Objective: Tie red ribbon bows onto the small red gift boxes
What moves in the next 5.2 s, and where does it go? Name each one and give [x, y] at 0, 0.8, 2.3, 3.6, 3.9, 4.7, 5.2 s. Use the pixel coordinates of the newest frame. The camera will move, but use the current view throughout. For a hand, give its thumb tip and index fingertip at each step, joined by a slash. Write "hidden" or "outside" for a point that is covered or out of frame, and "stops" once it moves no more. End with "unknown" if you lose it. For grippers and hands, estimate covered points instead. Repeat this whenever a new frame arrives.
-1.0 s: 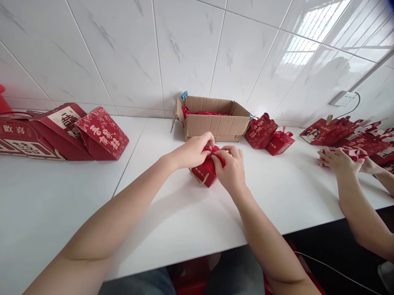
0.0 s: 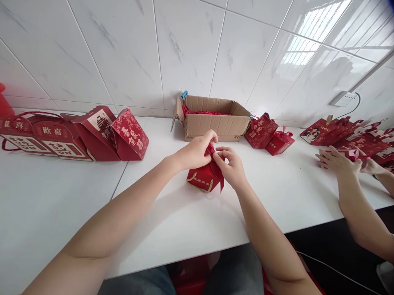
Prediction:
left hand: [209, 155]/[215, 145] [211, 157]/[215, 148] [207, 157]/[208, 161] [205, 155]/[211, 154] [205, 153]/[207, 157] [201, 147]/[201, 150] [201, 149]/[204, 152]
right hand: [214, 153]/[212, 160] [215, 152]/[211, 162] [225, 156]/[222, 144] [216, 157]/[209, 156] [218, 156]/[210, 155] [221, 157]/[208, 156] [219, 159]/[203, 154]

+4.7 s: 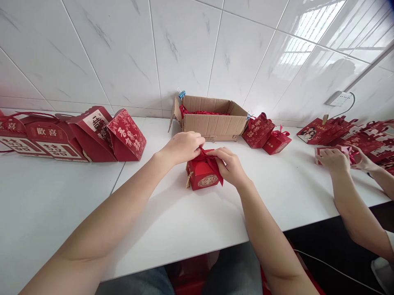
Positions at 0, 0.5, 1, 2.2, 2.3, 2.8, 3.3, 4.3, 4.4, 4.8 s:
left hand: [198, 147]/[198, 151] [198, 149]/[201, 152] [199, 152]/[201, 155] [196, 150]/[198, 154] [196, 149]/[198, 154] [195, 148]/[196, 153] [205, 159]/[204, 158] [203, 168]/[203, 171] [213, 172]/[205, 172] [215, 175]/[206, 170]
right hand: [218, 157]/[205, 156] [216, 159]/[200, 154] [211, 163]/[205, 163] [218, 160]/[205, 159] [218, 161]/[206, 154] [218, 160]/[207, 158] [211, 156]/[208, 158] [223, 146]/[225, 153] stops

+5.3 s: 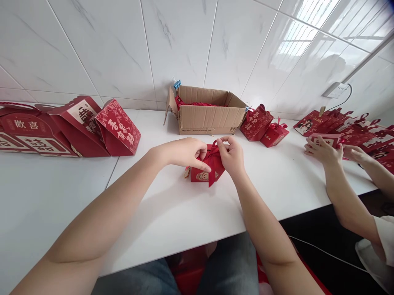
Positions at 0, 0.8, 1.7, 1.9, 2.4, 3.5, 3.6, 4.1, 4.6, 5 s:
small red gift box with gold emblem and ribbon bow: [206, 166] [199, 166] [198, 165] [198, 164] [197, 164] [205, 165] stops
left hand: [211, 171]/[198, 162] [204, 141]/[200, 144] [201, 139]/[198, 143] [201, 138]/[197, 142] [199, 138]/[196, 141] [205, 150]/[200, 153] [202, 152]/[197, 155] [207, 167]/[214, 158] [205, 154]/[205, 158] [198, 159]/[201, 163]
right hand: [217, 139]/[218, 145] [209, 152]/[205, 152] [209, 153]/[205, 153] [210, 152]/[202, 152] [210, 153]/[202, 151] [217, 147]/[219, 153] [218, 148]/[220, 154] [216, 145]/[218, 152] stops

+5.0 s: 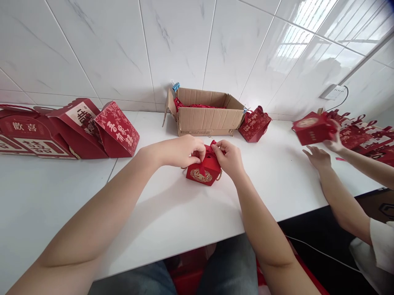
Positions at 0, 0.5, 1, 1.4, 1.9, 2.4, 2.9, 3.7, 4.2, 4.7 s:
small red gift box with gold emblem and ribbon bow: [204, 167] [196, 168] [192, 169] [192, 170] [192, 168] [196, 167] [198, 168] [197, 168] stops
left hand: [196, 161]/[200, 165] [204, 139]/[198, 141] [204, 146]/[198, 148] [202, 143]/[193, 148] [201, 140]/[194, 146] [200, 142]/[189, 146] [203, 151]/[201, 149] [200, 153]/[199, 156] [201, 152]/[197, 157] [194, 152]/[181, 155]
right hand: [213, 146]/[215, 152] [204, 149]/[205, 154] [203, 157]/[199, 156] [206, 158]/[196, 159] [207, 158]/[196, 158] [208, 153]/[202, 151] [230, 133]/[229, 134] [211, 168]/[222, 179] [206, 178]/[223, 183] [231, 136]/[227, 141]

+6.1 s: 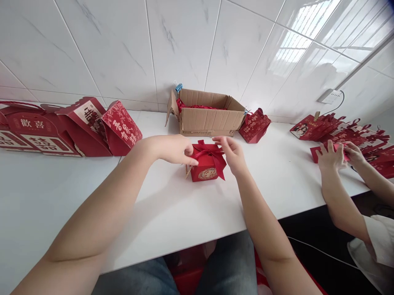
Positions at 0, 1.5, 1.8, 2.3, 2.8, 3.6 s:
small red gift box with gold emblem and ribbon bow: [206, 163] [206, 162] [205, 162] [204, 162] [206, 161] [197, 137]
right hand: [220, 139]/[214, 143] [219, 143]/[221, 145] [207, 151]/[205, 149] [213, 144]/[210, 144] [223, 139]/[214, 143] [201, 161]/[205, 143]

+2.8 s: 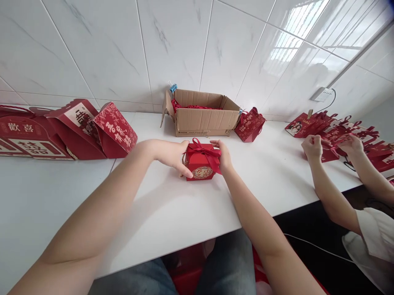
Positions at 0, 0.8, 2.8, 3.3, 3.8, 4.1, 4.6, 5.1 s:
small red gift box with gold emblem and ribbon bow: [202, 161] [193, 137] [207, 140] [230, 134] [255, 145] [257, 146] [270, 142] [270, 142]
left hand: [190, 162]/[190, 142] [193, 155]/[177, 134] [186, 158]/[191, 152] stops
right hand: [219, 139]/[210, 143] [197, 161]/[201, 143] [203, 154]/[218, 132] [224, 147]/[244, 130] [245, 147]/[268, 147] [249, 147]/[267, 147] [244, 147]/[248, 144] [139, 144]/[149, 130]

